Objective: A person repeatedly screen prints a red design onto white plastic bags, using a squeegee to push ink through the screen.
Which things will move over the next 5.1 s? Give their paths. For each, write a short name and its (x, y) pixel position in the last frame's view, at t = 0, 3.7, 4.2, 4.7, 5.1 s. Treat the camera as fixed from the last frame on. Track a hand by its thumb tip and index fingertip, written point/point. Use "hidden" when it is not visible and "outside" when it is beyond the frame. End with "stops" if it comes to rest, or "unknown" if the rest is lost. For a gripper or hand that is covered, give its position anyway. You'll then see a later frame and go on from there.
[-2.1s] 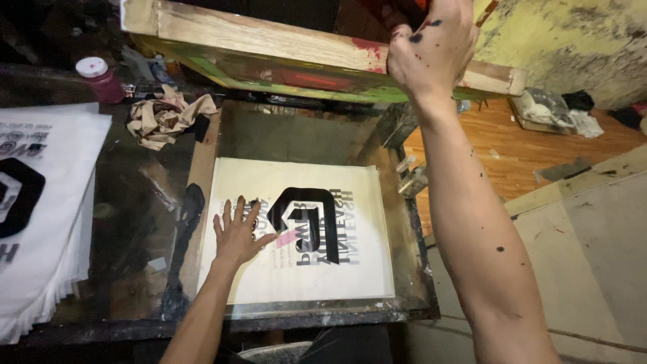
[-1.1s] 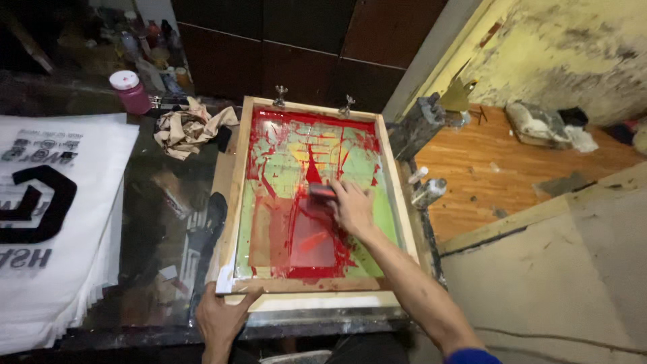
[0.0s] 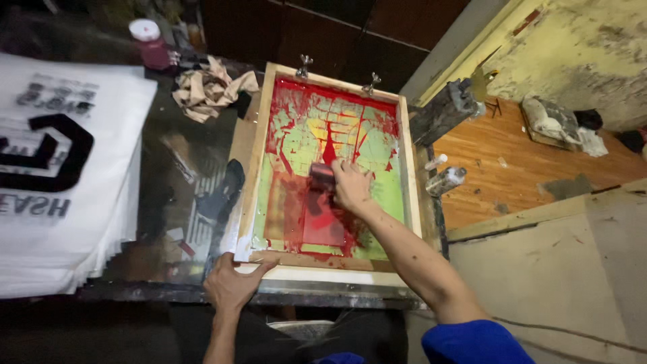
wooden screen printing frame: (332, 174) (396, 65) (372, 110) (353, 146) (340, 169)
red-stained squeegee: (326, 177) hidden hidden hidden (347, 200)
white plastic bag with logo: (51, 167) (314, 217) (324, 218) (325, 219) hidden
left hand: (275, 269)/(239, 270) (353, 247)/(344, 224) (359, 256)/(342, 228) (358, 251)/(341, 225) (269, 259)/(237, 245)
right hand: (343, 188)/(334, 175) (462, 51)/(486, 66) unknown

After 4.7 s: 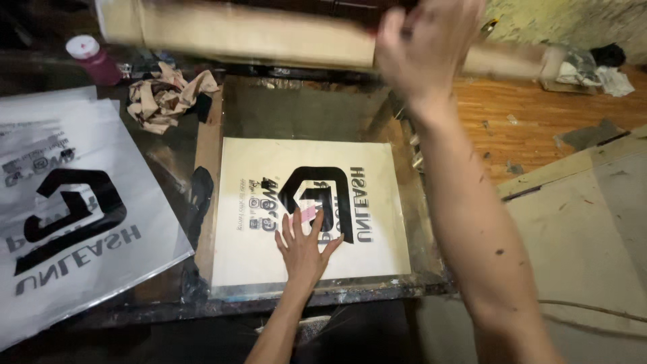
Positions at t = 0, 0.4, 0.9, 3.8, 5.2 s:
wooden screen printing frame: (308, 135) (303, 161) (303, 161) (328, 49) (302, 167)
red-stained squeegee: hidden (314, 193) (301, 213) hidden (295, 144)
white plastic bag with logo: (71, 217) (71, 217) (71, 217) (312, 213) hidden
left hand: (339, 243)/(320, 218) (244, 266)/(214, 254) (249, 271)/(218, 278) (283, 221)/(261, 191) (250, 272)/(214, 268)

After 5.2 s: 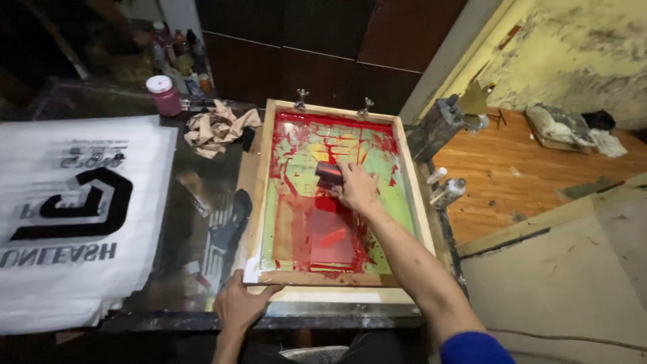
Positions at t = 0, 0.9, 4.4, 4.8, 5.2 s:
wooden screen printing frame: (336, 194) (336, 187) (367, 104) (363, 108) (373, 93)
red-stained squeegee: (332, 174) (330, 189) (418, 50) (422, 57) (441, 60)
white plastic bag with logo: hidden hidden (18, 223) (108, 246) (108, 246)
white plastic bag with logo: (76, 212) (76, 212) (76, 212) (166, 216) (273, 239)
left hand: (284, 289)/(249, 284) (280, 291)/(249, 294) (138, 284)/(132, 276) (226, 268)/(221, 269) (352, 240)/(346, 223)
right hand: (337, 194)/(339, 174) (343, 209)/(339, 191) (464, 125)/(470, 143) (436, 95)/(440, 57) (450, 80)/(463, 68)

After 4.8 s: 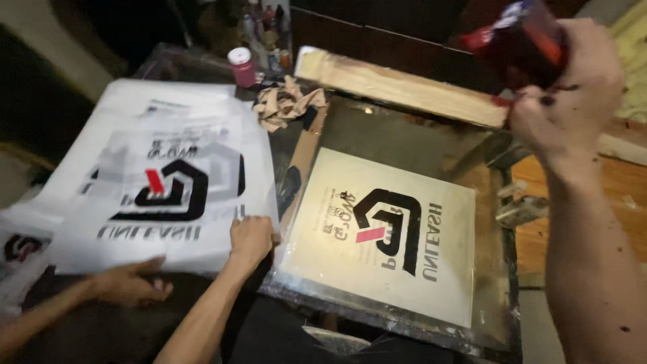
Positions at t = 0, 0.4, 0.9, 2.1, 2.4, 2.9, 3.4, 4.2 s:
wooden screen printing frame: (435, 101) (449, 85) (440, 90) (437, 80) (444, 81) (444, 84) (392, 163) (382, 182)
red-stained squeegee: (521, 45) (547, 51) hidden (528, 24) (532, 41) (520, 36) (412, 235) (374, 226)
white plastic bag with logo: (227, 182) (317, 222) (384, 227) (382, 228) (382, 224) (382, 225) (363, 266) hidden
left hand: (270, 240)/(267, 239) (396, 241)/(393, 222) (379, 224)/(375, 194) (351, 248)/(330, 218) (347, 253)/(323, 221) (346, 252)/(322, 221) (312, 243)/(299, 230) (307, 271)/(282, 269)
right hand: (531, 94)/(546, 47) (555, 78)/(576, 63) (531, 82)/(559, 83) (533, 62)/(564, 20) (543, 70)/(563, 53) (541, 69)/(563, 49) (438, 252)/(429, 224) (383, 250)/(380, 233)

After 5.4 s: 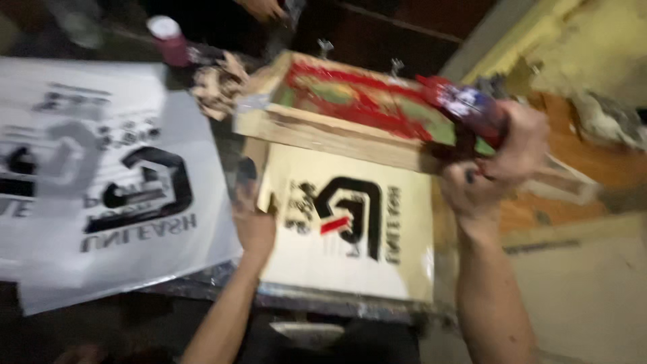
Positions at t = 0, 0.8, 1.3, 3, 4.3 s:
wooden screen printing frame: (379, 116) (409, 94) (400, 91) (412, 88) (353, 169)
red-stained squeegee: (467, 111) (504, 45) (506, 44) hidden (338, 195)
white plastic bag with logo: (346, 222) (73, 194) hidden hidden hidden
white plastic bag with logo: (136, 187) (136, 187) (131, 194) (370, 214) hidden
left hand: (275, 217)/(272, 198) (234, 288)/(244, 247) (218, 258)/(212, 225) (330, 229)/(321, 193) (279, 268)/(249, 269)
right hand: (465, 151)/(492, 120) (496, 92)/(520, 68) (505, 105)/(534, 39) (500, 95)/(519, 91) (364, 211)/(353, 191)

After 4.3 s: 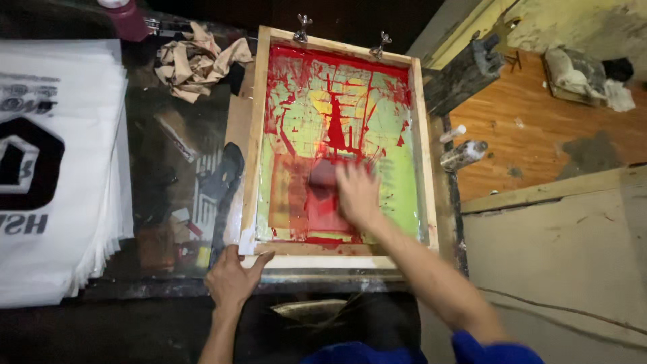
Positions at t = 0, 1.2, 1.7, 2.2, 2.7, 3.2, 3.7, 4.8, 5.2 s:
wooden screen printing frame: (339, 150) (392, 76) (407, 70) (397, 26) (407, 30) (428, 25) (425, 28) (363, 137) (327, 158)
red-stained squeegee: (326, 179) (505, 13) outside outside outside outside outside (383, 214) (333, 127)
white plastic bag with logo: (35, 167) (35, 167) (35, 167) (51, 256) (99, 209) (326, 232) (349, 201) (348, 267) hidden
left hand: (272, 261)/(241, 264) (160, 192)/(156, 207) (299, 242)/(286, 227) (160, 266)/(132, 265) (217, 242)/(219, 241) (334, 240)/(323, 210) (333, 236)/(306, 209) (274, 240)/(254, 229) (273, 258)/(237, 258)
right hand: (354, 192)/(341, 173) (503, 83)/(541, 5) (500, 72)/outside outside outside (517, 8)/outside (521, 4)/outside (415, 220)/(405, 202) (340, 150)/(344, 121)

